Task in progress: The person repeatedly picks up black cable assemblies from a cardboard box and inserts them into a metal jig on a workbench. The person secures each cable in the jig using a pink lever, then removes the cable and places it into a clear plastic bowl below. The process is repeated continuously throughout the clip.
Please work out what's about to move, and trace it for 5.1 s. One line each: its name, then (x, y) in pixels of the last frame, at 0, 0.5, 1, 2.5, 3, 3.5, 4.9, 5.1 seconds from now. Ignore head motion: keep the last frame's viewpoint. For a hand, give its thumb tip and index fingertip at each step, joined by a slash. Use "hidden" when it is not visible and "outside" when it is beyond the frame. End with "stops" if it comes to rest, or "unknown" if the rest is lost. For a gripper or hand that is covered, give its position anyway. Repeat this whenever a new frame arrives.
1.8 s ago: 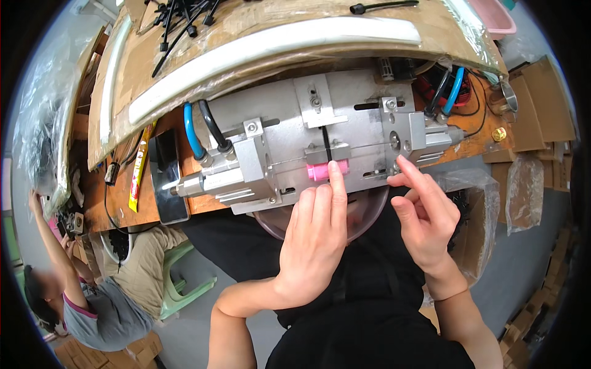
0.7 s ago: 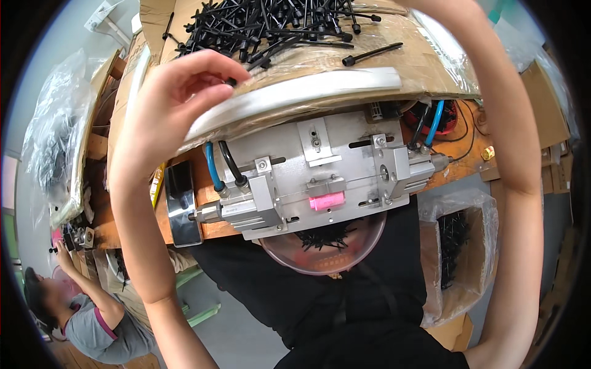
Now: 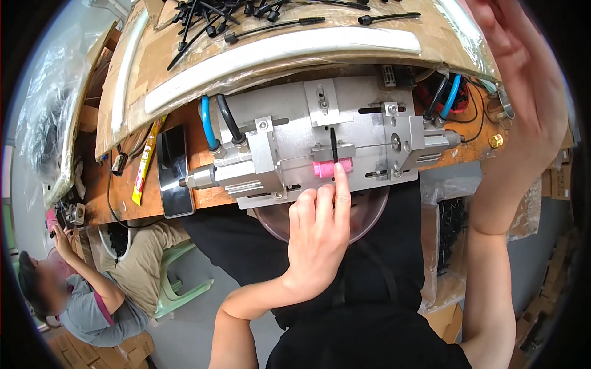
black cable assembly: hidden (373, 166) (343, 162) hidden hidden hidden hidden hidden
black cable assembly: (273, 26) (273, 26) (292, 46) hidden hidden hidden hidden hidden
black cable assembly: hidden hidden hidden (239, 26) outside (320, 132) hidden hidden
black cable assembly: hidden hidden hidden hidden hidden (492, 1) (334, 165) hidden
left hand: (333, 206)/(337, 167) (294, 130)/(307, 95) (246, 109)/(268, 49) (241, 34)/(258, 16) outside (319, 194)/(325, 146) (260, 33)/(273, 1) (260, 9)/outside
right hand: outside (367, 208)/(372, 172) (348, 209)/(334, 170) (384, 132)/(376, 102) outside (508, 15)/outside (379, 83)/(361, 46) (359, 2)/outside

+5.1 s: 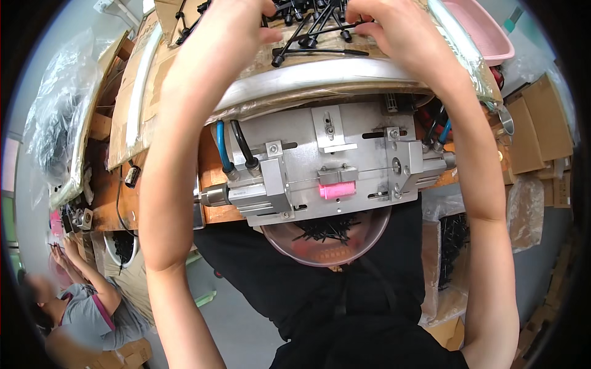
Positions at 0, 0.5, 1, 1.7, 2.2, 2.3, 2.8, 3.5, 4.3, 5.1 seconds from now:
black cable assembly: hidden (322, 169) (338, 173) hidden hidden hidden hidden hidden hidden hidden
black cable assembly: hidden hidden (480, 80) (345, 185) (342, 183) (342, 183) (342, 183) hidden hidden hidden
black cable assembly: hidden (222, 183) (222, 183) (222, 183) (222, 183) (222, 183) (230, 206) (382, 216) (453, 138) (349, 194)
black cable assembly: hidden hidden hidden hidden hidden hidden hidden hidden (324, 177) (337, 191)
left hand: (274, 36)/(267, 17) (313, 226)/(328, 181) (334, 232)/(341, 185) (109, 153)/(109, 127) (206, 200)/(201, 189) (210, 199)/(205, 185) (234, 202)/(228, 194) (312, 136)/(310, 118) (328, 232)/(328, 192) (287, 77)/(307, 48)
right hand: (366, 30)/(366, 25) (446, 15)/(436, 6) (446, 160)/(456, 123) (349, 226)/(343, 187) (363, 225)/(366, 194) (372, 220)/(373, 195) (388, 204)/(387, 193) (404, 226)/(395, 217) (484, 181)/(465, 151) (353, 229)/(355, 194)

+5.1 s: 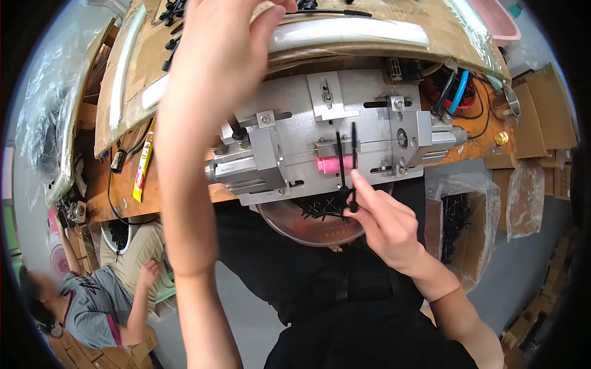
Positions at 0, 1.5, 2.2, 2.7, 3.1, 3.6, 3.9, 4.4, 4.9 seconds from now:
black cable assembly: (323, 12) outside (347, 139) hidden hidden hidden hidden hidden hidden
black cable assembly: hidden (309, 6) (509, 28) (348, 163) (342, 156) hidden hidden hidden hidden
black cable assembly: hidden hidden hidden hidden hidden hidden hidden (241, 31) (323, 142)
left hand: (286, 38)/(309, 8) (274, 17)/outside (346, 197)/(348, 154) (314, 214)/(299, 163) (262, 195)/(239, 142) (219, 36)/(218, 19) outside (204, 76)/(220, 50) (328, 209)/(333, 158)
right hand: (358, 205)/(361, 167) (330, 5)/outside (512, 71)/(500, 42) (358, 203)/(353, 169) (355, 188)/(341, 136) outside outside (325, 6)/outside outside

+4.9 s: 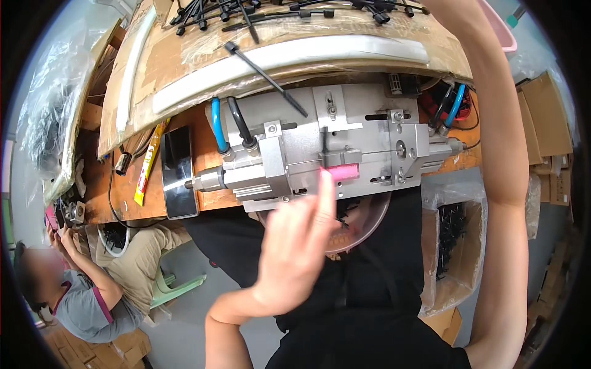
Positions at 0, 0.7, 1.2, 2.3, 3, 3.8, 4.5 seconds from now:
black cable assembly: (324, 152) (341, 161) hidden hidden hidden hidden hidden
black cable assembly: (266, 78) (266, 78) (266, 78) (461, 90) (475, 78) (490, 119) (346, 167)
black cable assembly: hidden (394, 158) (346, 168) hidden hidden hidden hidden
black cable assembly: hidden hidden hidden hidden outside (344, 152) hidden
black cable assembly: hidden hidden hidden (334, 27) (314, 24) stops
left hand: (328, 218)/(335, 168) (331, 224)/(338, 173) (304, 231)/(304, 185) (324, 27)/(311, 20) outside (338, 209)/(346, 165) (320, 230)/(315, 183)
right hand: outside (384, 205)/(398, 172) (348, 213)/(345, 174) (481, 137)/(472, 114) (503, 120)/(488, 93) (486, 178)/(488, 151) (350, 211)/(346, 173)

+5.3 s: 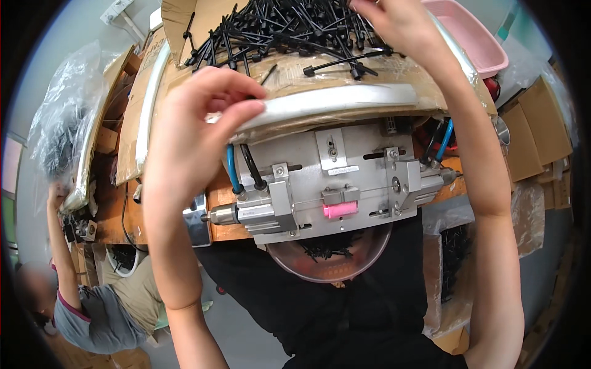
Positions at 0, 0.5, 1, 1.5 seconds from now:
black cable assembly: (264, 80) (341, 193) (349, 210) hidden
black cable assembly: hidden (461, 57) (378, 200) (343, 202)
black cable assembly: (344, 61) (344, 61) (344, 61) (305, 122)
left hand: (255, 105)/(258, 86) (342, 247)/(342, 208) (337, 166)/(348, 130) (317, 204)/(324, 150)
right hand: (354, 8)/(353, 1) (465, 61)/(452, 34) (368, 241)/(375, 207) (348, 246)/(348, 207)

